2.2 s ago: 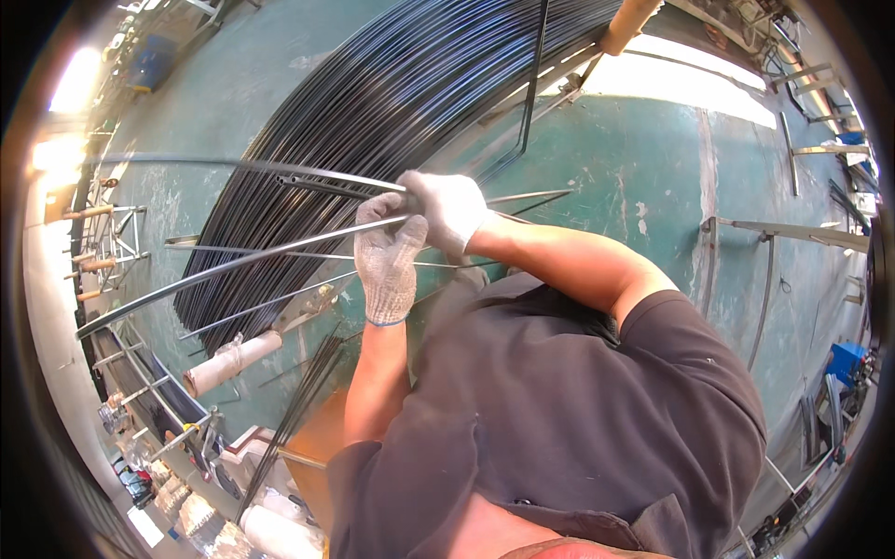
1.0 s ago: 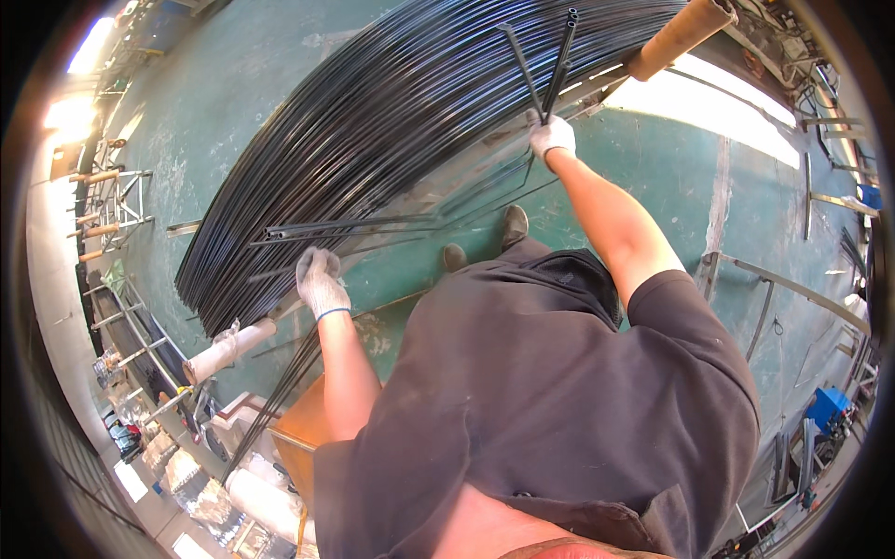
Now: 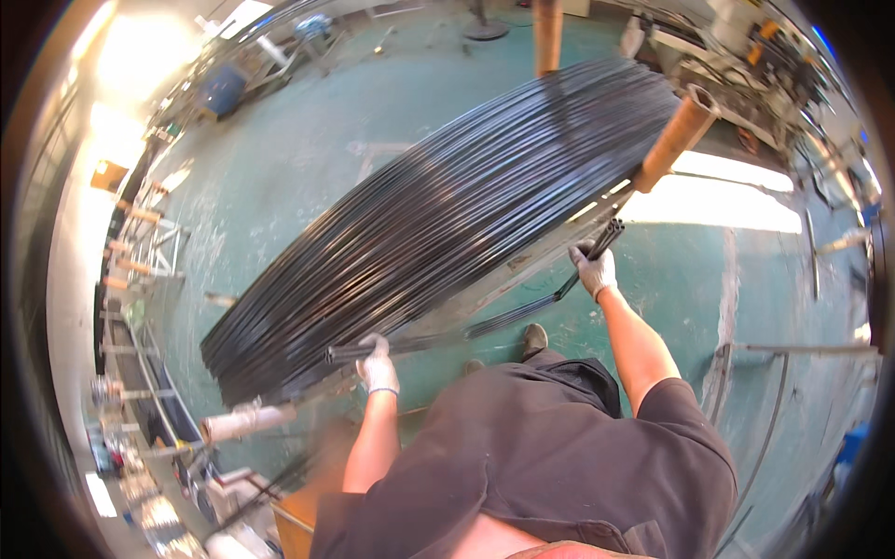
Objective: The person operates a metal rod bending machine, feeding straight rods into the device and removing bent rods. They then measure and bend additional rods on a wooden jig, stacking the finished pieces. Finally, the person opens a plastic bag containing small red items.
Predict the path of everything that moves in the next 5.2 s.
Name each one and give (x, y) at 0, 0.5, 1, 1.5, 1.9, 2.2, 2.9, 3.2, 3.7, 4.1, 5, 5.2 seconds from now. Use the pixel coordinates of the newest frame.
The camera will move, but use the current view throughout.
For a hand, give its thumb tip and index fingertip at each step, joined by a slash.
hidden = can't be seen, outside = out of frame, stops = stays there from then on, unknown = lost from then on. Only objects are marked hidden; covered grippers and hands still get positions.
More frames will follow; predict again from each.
bundle of bent black metal rods: (489, 324) (655, 342) (800, 433) (859, 382) (861, 322) hidden hidden hidden hidden hidden hidden hidden
left hand: (381, 335)/(379, 338) (479, 327)/(482, 324) (752, 370)/(755, 356) (839, 323)/(831, 329) unknown
right hand: (572, 250)/(573, 251) (618, 319)/(620, 310) (753, 294)/(762, 292) (837, 323)/(863, 311) (821, 344)/(837, 343) (836, 303)/(843, 298) (853, 258)/(855, 257) (862, 262)/(864, 260) unknown

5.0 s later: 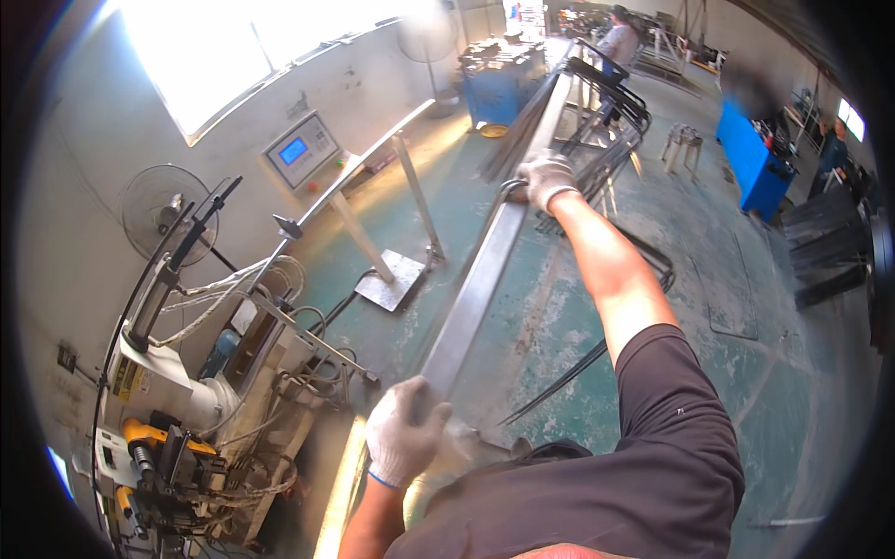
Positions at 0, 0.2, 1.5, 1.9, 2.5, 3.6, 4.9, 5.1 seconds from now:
bundle of bent black metal rods: (566, 210) (579, 181) (542, 272) hidden hidden hidden hidden hidden
left hand: (445, 406)/(424, 384) (433, 404)/(413, 387) outside outside outside outside unknown
right hand: (523, 188)/(524, 168) (514, 166)/(519, 158) (430, 310)/(444, 304) (264, 389)/(266, 373) unknown

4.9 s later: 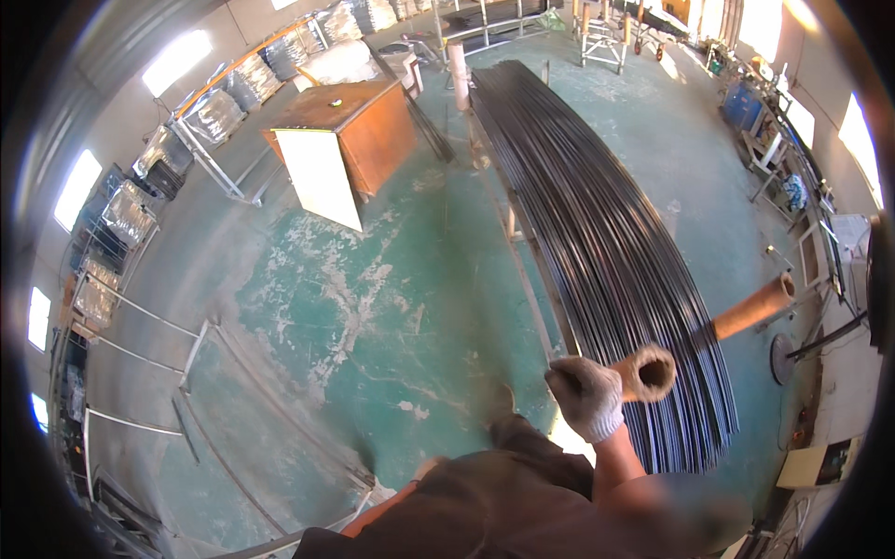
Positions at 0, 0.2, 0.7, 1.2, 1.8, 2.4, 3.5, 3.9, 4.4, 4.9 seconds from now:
left hand: (450, 462)/(449, 462) (427, 402)/(424, 403) (397, 289)/(397, 292) (389, 202)/(390, 207) (392, 122)/(392, 124) (386, 99)/(385, 103) (381, 117)/(380, 121) (353, 102)/(355, 105) (374, 83)/(374, 83) (374, 74)/(373, 76)
right hand: (552, 376)/(558, 368) (500, 296)/(505, 287) (452, 169)/(455, 164) (464, 113)/(466, 112) (422, 63)/(424, 61) (414, 49)/(416, 48) (412, 50)/(412, 51) (389, 56)/(390, 57) (371, 86)/(375, 88) (356, 81)/(358, 85)

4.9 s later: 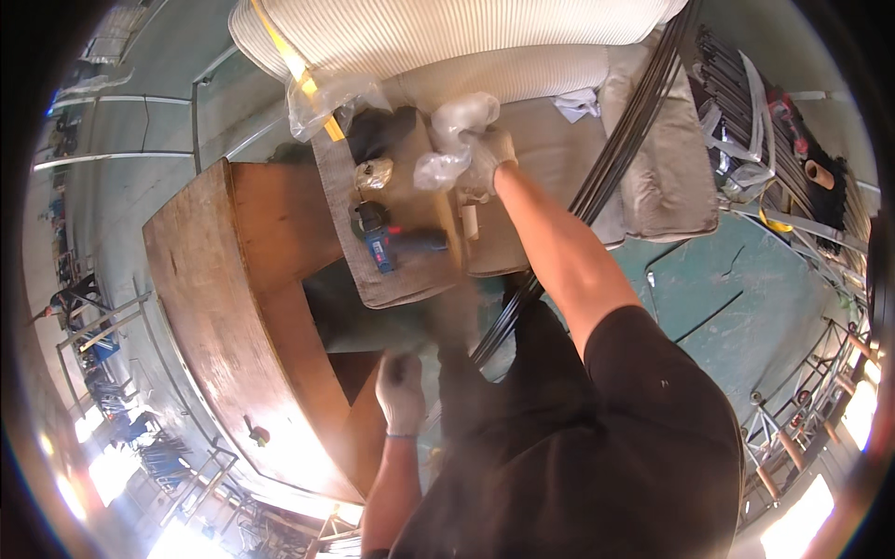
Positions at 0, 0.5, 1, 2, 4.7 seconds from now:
translucent plastic bag of small red items: (454, 140) (493, 238) (453, 349) (329, 426) (229, 388)
left hand: (415, 362)/(412, 358) (490, 295)/(474, 280) (387, 338)/(398, 336) (269, 426)/(279, 415) (229, 425)/(236, 427)
right hand: (460, 132)/(463, 135) (492, 237)/(483, 234) (498, 299)/(488, 292) (349, 383)/(378, 364) (238, 376)/(245, 379)

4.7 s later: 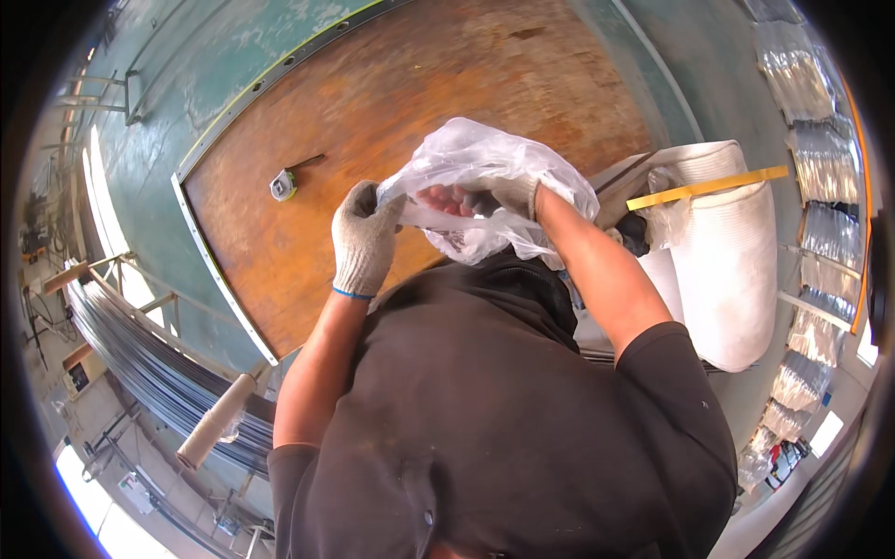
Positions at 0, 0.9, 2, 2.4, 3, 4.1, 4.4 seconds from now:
translucent plastic bag of small red items: (475, 193) (464, 175) (462, 178) (463, 180) (454, 163) (445, 173) (445, 174)
left hand: (397, 192)/(395, 203) (389, 181)/(371, 204) (363, 166)/(360, 190) (366, 165)/(363, 190) (375, 147)/(361, 163) (344, 158)/(341, 175) (345, 158)/(343, 174)
right hand: (456, 178)/(451, 188) (436, 143)/(431, 147) (421, 169)/(431, 188) (418, 176)/(429, 190) (403, 130)/(407, 131) (414, 155)/(423, 180) (421, 157)/(415, 171)

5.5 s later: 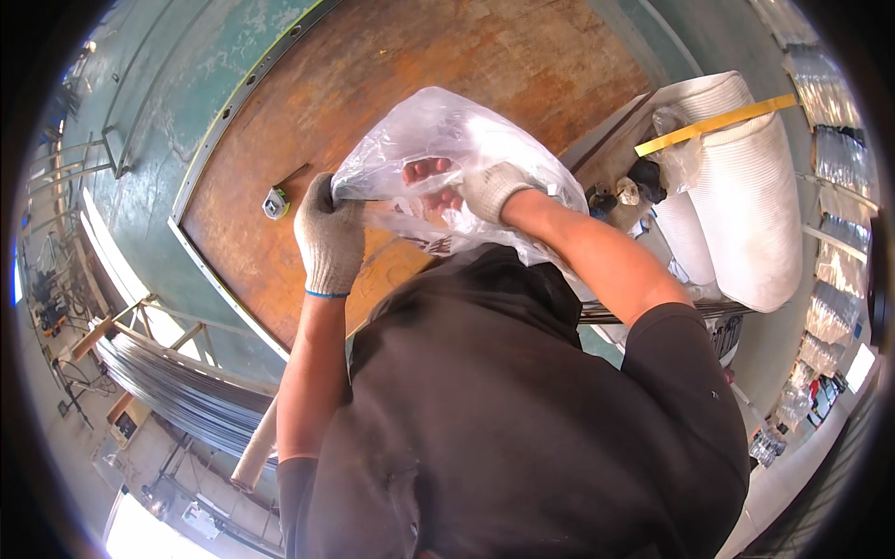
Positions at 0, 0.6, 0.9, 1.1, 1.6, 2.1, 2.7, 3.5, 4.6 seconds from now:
translucent plastic bag of small red items: (450, 170) (456, 170) (456, 171) (456, 176) (460, 173) (458, 176) (463, 168) (455, 162) (471, 159)
left hand: (355, 188)/(354, 188) (364, 188)/(363, 189) (360, 191)/(362, 192) (361, 197)/(359, 194) (367, 195)/(367, 188) (360, 197)/(363, 190) (368, 181)/(369, 175) (347, 144)/(352, 143) (378, 137)/(377, 145)
right hand: (459, 191)/(453, 194) (453, 183)/(453, 190) (442, 194)/(438, 193) (461, 231)/(459, 231) (446, 214)/(448, 206) (469, 185)/(471, 187) (463, 179)/(469, 174) (450, 148)/(443, 150) (481, 166)/(478, 163)

